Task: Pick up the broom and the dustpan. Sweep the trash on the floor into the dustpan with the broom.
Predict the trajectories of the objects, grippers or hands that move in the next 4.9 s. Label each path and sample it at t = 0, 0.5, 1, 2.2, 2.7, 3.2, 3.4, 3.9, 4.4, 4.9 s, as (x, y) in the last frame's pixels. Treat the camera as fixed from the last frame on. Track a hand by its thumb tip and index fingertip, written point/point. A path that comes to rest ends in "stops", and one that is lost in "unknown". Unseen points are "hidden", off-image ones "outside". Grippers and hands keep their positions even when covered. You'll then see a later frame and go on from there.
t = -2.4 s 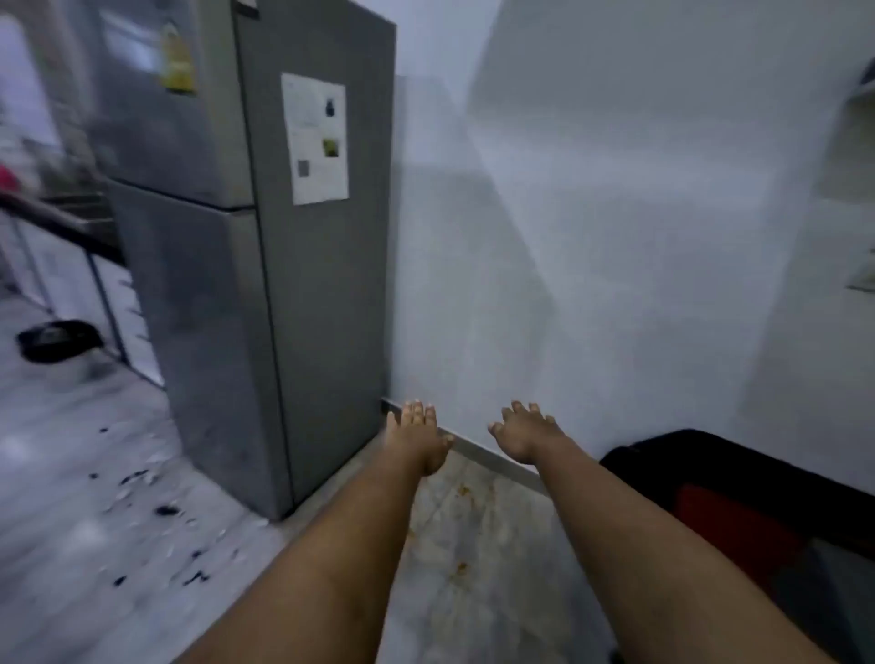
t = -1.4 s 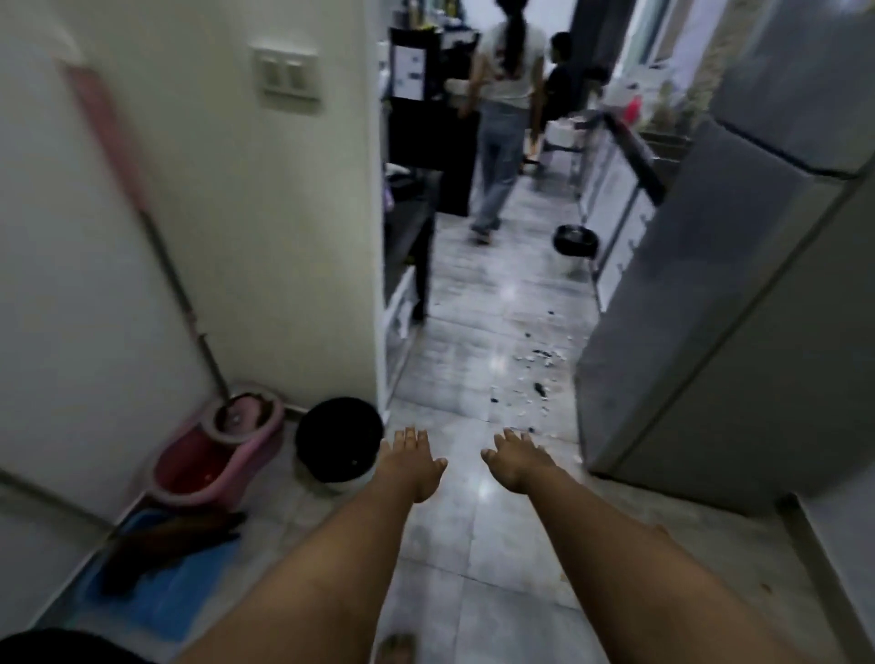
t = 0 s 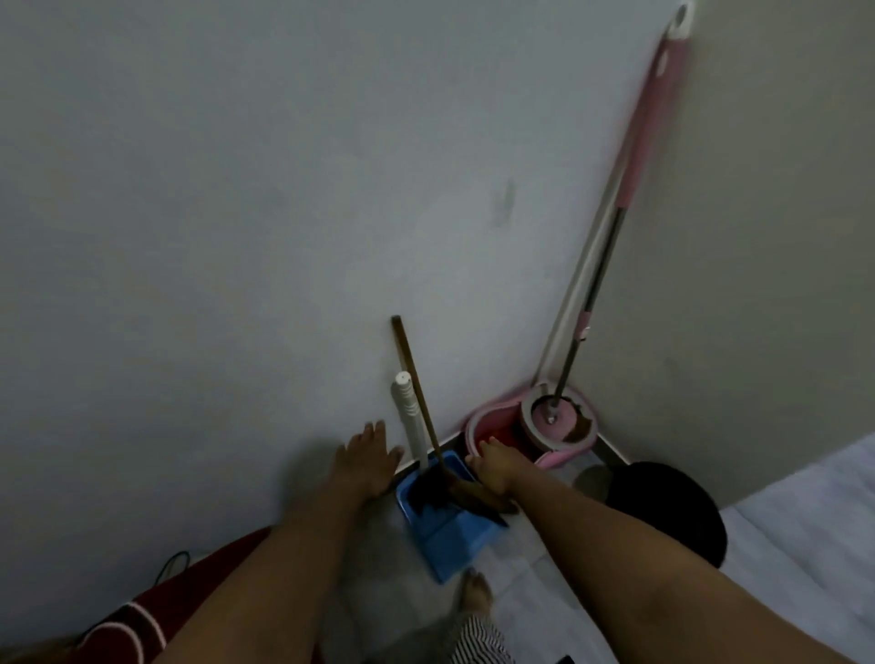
wooden-handled straw broom: (435, 445) (435, 445) (429, 463) (477, 573) (604, 662) outside outside outside outside outside
blue dustpan with white handle: (448, 520) (448, 520) (439, 521) (452, 554) (518, 624) outside outside (773, 656) (810, 653) (790, 634)
left hand: (400, 443)/(379, 415) (397, 385)/(382, 370) (403, 383)/(406, 375) (427, 477)/(422, 485) (540, 554)/(536, 559) (716, 632)/(713, 641) (797, 630)/(795, 637) outside outside outside
right hand: (469, 458)/(479, 455) (424, 367)/(433, 369) (397, 350)/(399, 355) (520, 541)/(512, 535) outside outside outside outside outside outside

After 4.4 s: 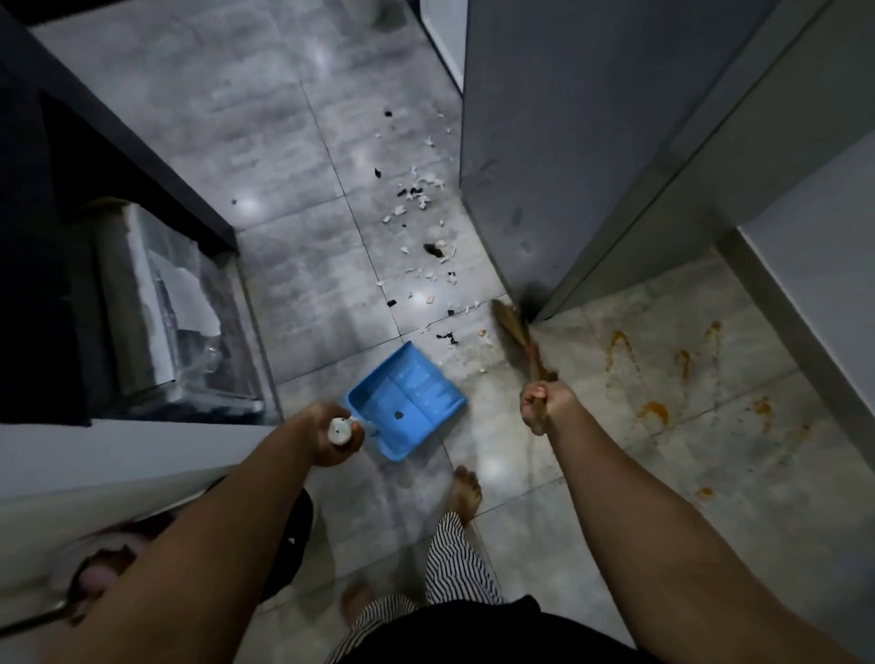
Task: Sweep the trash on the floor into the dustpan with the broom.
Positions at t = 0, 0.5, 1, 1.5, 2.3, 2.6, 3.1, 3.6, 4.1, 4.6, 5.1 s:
wooden-handled straw broom: (533, 361) (516, 364) (436, 389) (459, 393) (447, 335) (439, 310) (359, 309) (377, 271) (371, 237) (333, 221) (341, 208)
blue dustpan with white handle: (405, 403) (393, 400) (375, 388) (344, 395) (284, 385) (284, 350) (323, 311) (313, 309) (305, 294) (253, 287) (266, 263)
left hand: (349, 418)/(357, 428) (328, 415)/(332, 427) (312, 394)/(319, 406) (267, 411)/(276, 424) (209, 405)/(219, 416) (212, 371)/(222, 381) (255, 333)/(271, 342) (237, 330)/(252, 342) (233, 314)/(250, 326) (188, 308)/(201, 318) (198, 286)/(214, 302)
right hand: (536, 378)/(544, 385) (556, 396)/(562, 398) (464, 417)/(468, 418) (458, 418)/(461, 418) (444, 355)/(440, 351) (442, 331)/(443, 324) (394, 334)/(387, 335) (386, 286)/(384, 281) (391, 258)/(384, 256) (339, 238)/(328, 232) (372, 218)/(365, 209)

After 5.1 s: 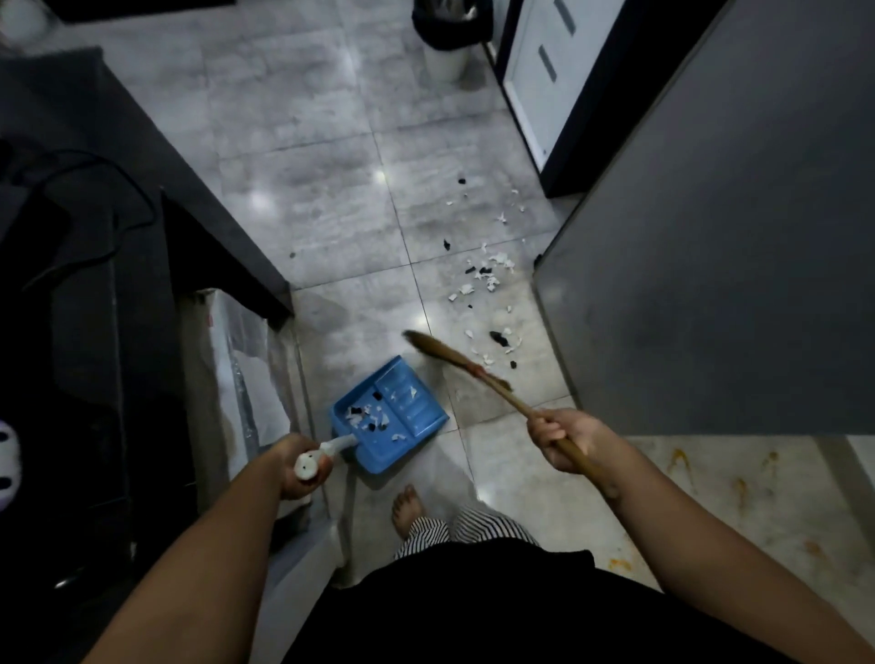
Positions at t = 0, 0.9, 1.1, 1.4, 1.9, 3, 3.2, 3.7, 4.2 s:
wooden-handled straw broom: (492, 383) (547, 375) (569, 356) (580, 374) (486, 433) (541, 339) (571, 288) (539, 270) (561, 258)
blue dustpan with white handle: (388, 415) (465, 365) (457, 369) (431, 392) (401, 427) (418, 384) (433, 335) (456, 281) (447, 269)
black and white paper scraps: (485, 282) (485, 282) (485, 282) (485, 282) (485, 282) (485, 282) (485, 282) (456, 277) (439, 271)
left hand: (323, 451)/(329, 458) (408, 380)/(412, 389) (392, 394)/(397, 405) (354, 416)/(362, 425) (332, 447)/(341, 454) (348, 403)/(358, 413) (365, 361)/(377, 370) (397, 296)/(410, 307) (384, 283)/(397, 294)
right hand: (538, 415)/(545, 420) (593, 406)/(600, 412) (609, 395)/(617, 398) (594, 399)/(601, 401) (540, 462)/(541, 469) (574, 358)/(585, 357) (581, 307)/(592, 301) (562, 295)/(569, 292) (584, 293)/(593, 288)

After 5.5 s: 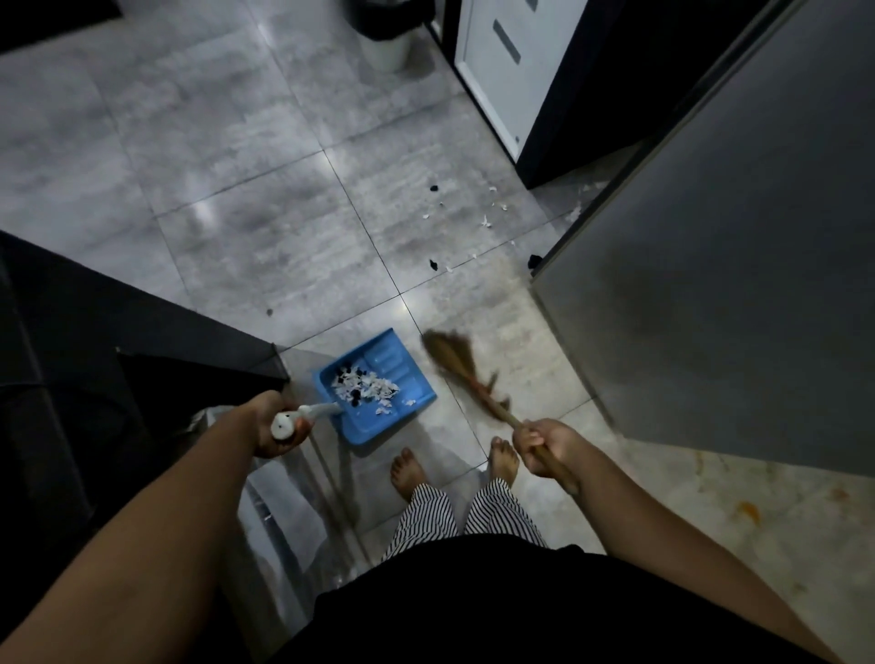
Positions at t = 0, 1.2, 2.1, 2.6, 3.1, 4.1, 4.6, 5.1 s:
wooden-handled straw broom: (495, 407) (526, 204) (509, 94) (448, 131) (469, 104) (591, 69) (673, 54) (635, 77)
blue dustpan with white handle: (375, 387) (400, 237) (390, 172) (361, 142) (358, 128) (434, 108) (508, 43) (513, 53)
black and white paper scraps: (365, 389) (382, 294) (378, 249) (364, 229) (367, 219) (420, 209) (459, 161) (462, 163)
left hand: (300, 411)/(311, 423) (335, 248)/(346, 264) (327, 182)/(338, 200) (304, 152)/(315, 167) (289, 141)/(300, 154) (394, 95)/(399, 105) (458, 37)/(462, 56) (462, 49)/(455, 75)
right hand: (522, 426)/(529, 429) (526, 216)/(534, 212) (530, 123)/(535, 110) (471, 165)/(471, 155) (506, 148)/(505, 138) (578, 118)/(569, 108) (651, 65)/(648, 86) (629, 110)/(630, 97)

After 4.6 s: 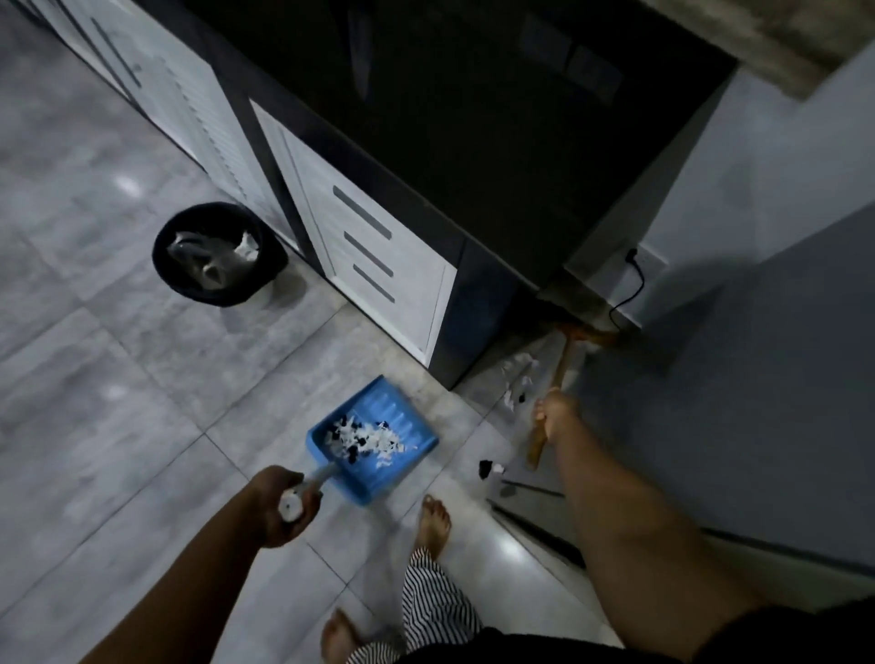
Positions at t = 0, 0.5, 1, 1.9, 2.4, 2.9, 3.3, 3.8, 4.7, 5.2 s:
wooden-handled straw broom: (563, 361) (532, 395) (454, 536) (365, 659) outside outside outside outside outside outside
blue dustpan with white handle: (370, 441) (381, 429) (328, 545) (283, 661) outside outside outside outside outside outside
black and white paper scraps: (364, 441) (373, 426) (319, 541) (277, 654) outside outside outside outside outside outside
left hand: (303, 481)/(317, 494) (315, 487)/(317, 498) (230, 623)/(242, 634) outside outside unknown
right hand: (544, 387)/(548, 391) (539, 433)/(536, 437) (458, 574)/(450, 593) outside outside outside outside outside outside outside

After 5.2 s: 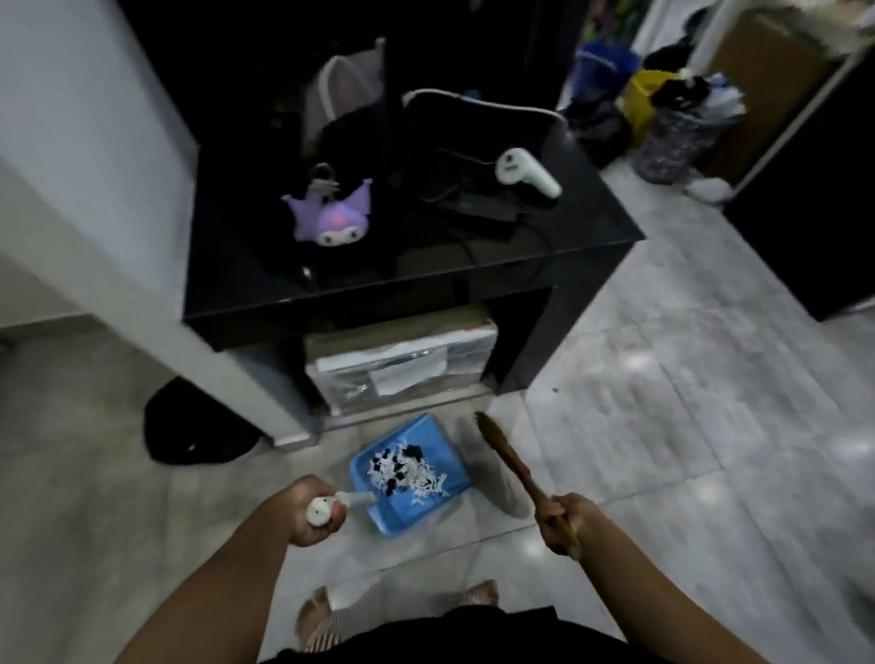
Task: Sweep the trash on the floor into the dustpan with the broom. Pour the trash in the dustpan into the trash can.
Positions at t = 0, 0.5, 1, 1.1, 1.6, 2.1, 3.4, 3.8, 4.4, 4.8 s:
wooden-handled straw broom: (528, 482) (270, 552) (27, 646) outside outside outside outside outside outside outside
blue dustpan with white handle: (409, 475) (194, 567) outside outside outside outside outside outside outside outside
black and white paper scraps: (405, 472) (149, 582) outside outside outside outside outside outside outside outside
left hand: (333, 497)/(342, 512) (101, 614)/(102, 632) outside outside outside outside outside outside outside outside
right hand: (552, 503)/(555, 503) (295, 549)/(274, 556) (45, 644)/(34, 611) outside outside outside outside outside (19, 560)/outside (12, 570)/outside

